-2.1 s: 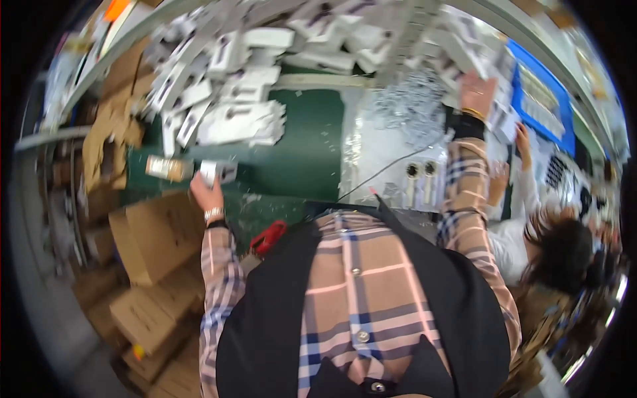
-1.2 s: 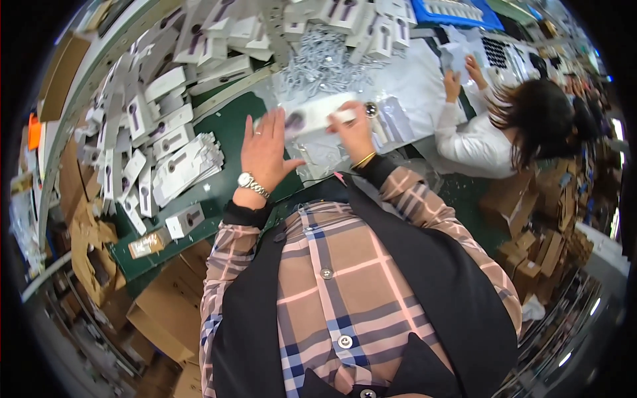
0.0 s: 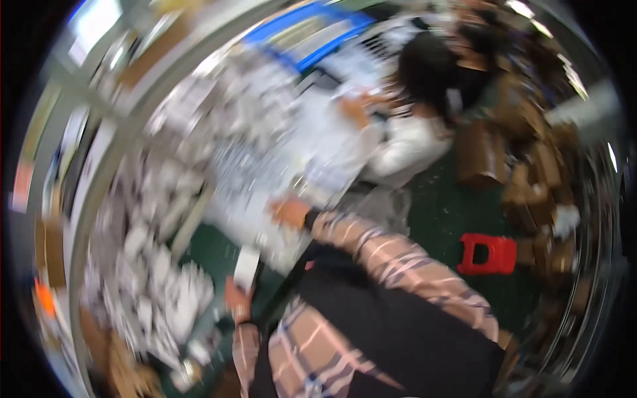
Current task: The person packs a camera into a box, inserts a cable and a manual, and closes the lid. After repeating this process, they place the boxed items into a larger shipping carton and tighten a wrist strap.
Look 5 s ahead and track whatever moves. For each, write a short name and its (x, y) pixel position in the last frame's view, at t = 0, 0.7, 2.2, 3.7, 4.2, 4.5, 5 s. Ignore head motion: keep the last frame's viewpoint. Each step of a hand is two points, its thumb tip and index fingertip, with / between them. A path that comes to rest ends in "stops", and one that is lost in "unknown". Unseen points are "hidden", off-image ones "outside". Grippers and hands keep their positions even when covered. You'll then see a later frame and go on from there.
white product box: (246, 269) (260, 269) (249, 285) (248, 281) stops
handheld device in plastic tray: (285, 221) (272, 244) (258, 253) stops
left hand: (254, 291)/(235, 284) (264, 288)/(245, 274) (263, 279)/(244, 263) (263, 275)/(244, 260) stops
right hand: (275, 223)/(268, 218) (281, 253)/(256, 244) (258, 233)/(260, 234) (247, 249)/(246, 246) (250, 245)/(250, 239) stops

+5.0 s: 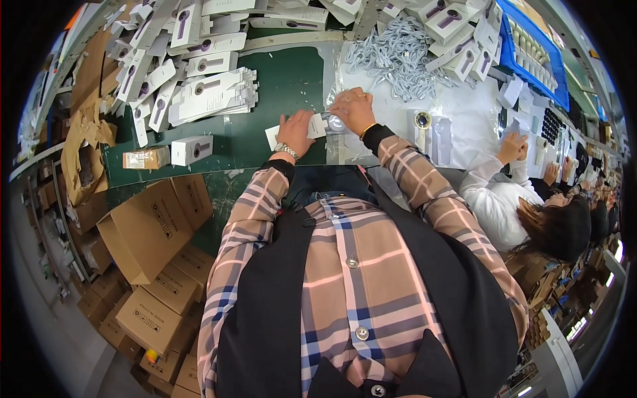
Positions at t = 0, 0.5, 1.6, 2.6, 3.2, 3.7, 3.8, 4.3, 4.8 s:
white product box: (295, 131) hidden (295, 132) (309, 128) (322, 106) stops
handheld device in plastic tray: (335, 122) (335, 123) (337, 122) hidden (323, 108) hidden hidden hidden hidden
right hand: (335, 109)/(339, 111) (339, 107)/(339, 104) (340, 113)/(344, 112) (335, 124)/(337, 112) (341, 103)/(335, 94) (329, 109)/(331, 96) (329, 121)/(328, 107) (332, 119)/(336, 112) (332, 129)/(331, 120)

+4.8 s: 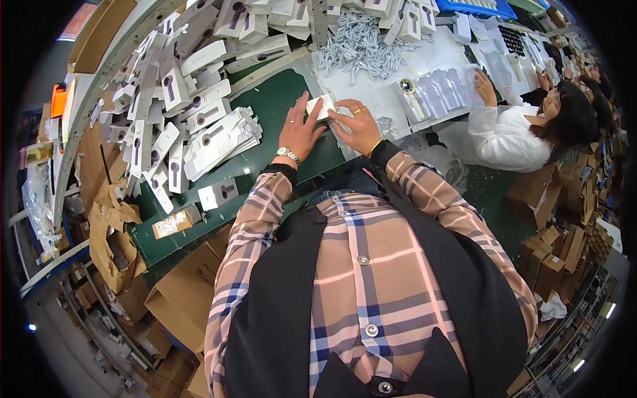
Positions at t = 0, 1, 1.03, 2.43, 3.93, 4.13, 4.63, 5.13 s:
white product box: (320, 108) (325, 110) (325, 110) (325, 109) (320, 103) (322, 105) (261, 150) (233, 182)
left hand: (322, 125)/(324, 100) (322, 126)/(324, 97) (322, 126)/(323, 97) (326, 126)/(324, 97) (316, 117)/(319, 91) (325, 121)/(324, 91) (265, 153)/(246, 141) (237, 189)/(214, 181)
right hand: (336, 124)/(332, 116) (331, 129)/(331, 124) (331, 129)/(331, 124) (327, 120)/(334, 112) (329, 113)/(325, 109) (330, 114)/(327, 109) (353, 75)/(356, 68) (370, 42)/(381, 38)

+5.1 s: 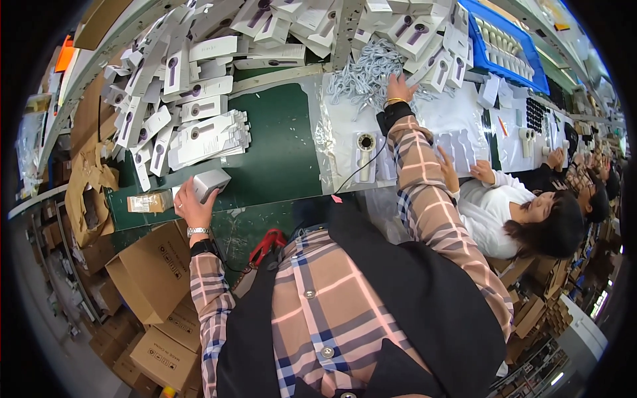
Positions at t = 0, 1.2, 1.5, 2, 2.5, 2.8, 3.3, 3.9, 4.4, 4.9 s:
white product box: hidden (283, 158) (280, 164) (273, 161) (274, 155) (271, 159) (298, 157) (289, 173) (290, 166) (270, 176)
handheld device in plastic tray: (365, 155) (365, 155) (340, 152) (333, 154) (348, 162) (336, 170) (335, 160) (323, 154) (313, 156) hidden
coiled white cable: hidden hidden hidden hidden hidden hidden hidden hidden (321, 143) (339, 110)
left hand: (213, 192)/(192, 179) (272, 179)/(259, 160) (274, 182)/(256, 164) (272, 185)/(258, 170) (269, 173)/(253, 162) (263, 187)/(250, 164) (282, 182)/(280, 154) (276, 185)/(274, 163) (286, 183)/(281, 155) (341, 150)/(344, 142)
right hand: (389, 74)/(402, 73) (376, 174)/(376, 156) (360, 161)/(350, 138) (336, 148)/(325, 143) (354, 166)/(350, 156) (340, 157)/(339, 153) (343, 171)/(337, 143) (311, 159)/(318, 152) (323, 132)/(324, 143) (337, 98)/(335, 97)

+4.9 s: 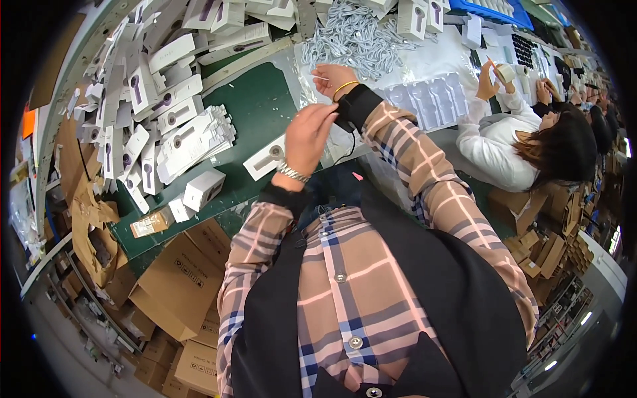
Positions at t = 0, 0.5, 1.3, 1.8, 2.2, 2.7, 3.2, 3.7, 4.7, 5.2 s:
left hand: (331, 119)/(332, 110) (361, 110)/(351, 100) (363, 146)/(366, 145) (344, 172)/(352, 149) (358, 155)/(348, 142) (358, 205)/(371, 200) (329, 181)/(353, 173) (325, 189)/(333, 134) (363, 218)/(384, 205) (399, 265)/(425, 257)
right hand: (315, 67)/(313, 67) (310, 76)/(310, 72) (307, 79)/(306, 82) (296, 147)/(299, 137) (287, 89)/(288, 88) (288, 126)/(290, 124) (275, 274)/(276, 268) (239, 28)/(242, 24) (268, 292)/(267, 282) (278, 346)/(283, 343)

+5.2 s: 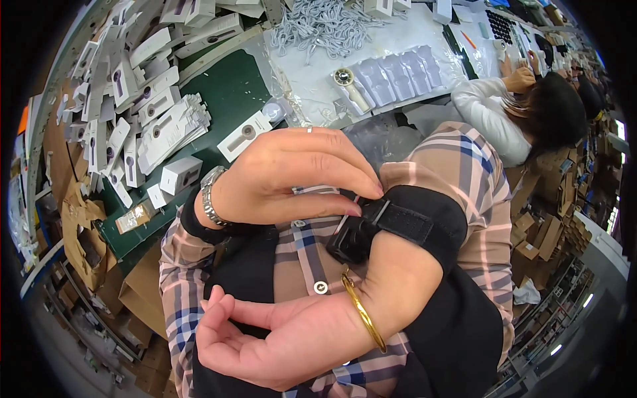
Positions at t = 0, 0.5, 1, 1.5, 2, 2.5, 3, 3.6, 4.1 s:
white product box: (244, 136) (244, 136) (244, 136) (244, 136) (244, 136) (244, 136) (244, 136) (244, 136) (230, 128)
left hand: (355, 202)/(383, 184) (351, 182)/(378, 176) (361, 231)/(393, 217) (331, 215)/(367, 178) (336, 235)/(340, 212) (392, 215)/(382, 192) (372, 239)/(400, 230) (216, 154)/(204, 136) (267, 141)/(258, 109)
right hand: (218, 303)/(223, 298) (228, 333)/(214, 309) (255, 338)/(243, 315) (239, 324)/(237, 312) (239, 337)/(230, 315) (244, 343)/(239, 324) (240, 331)/(235, 325) (355, 108)/(351, 102) (337, 92)/(331, 84)

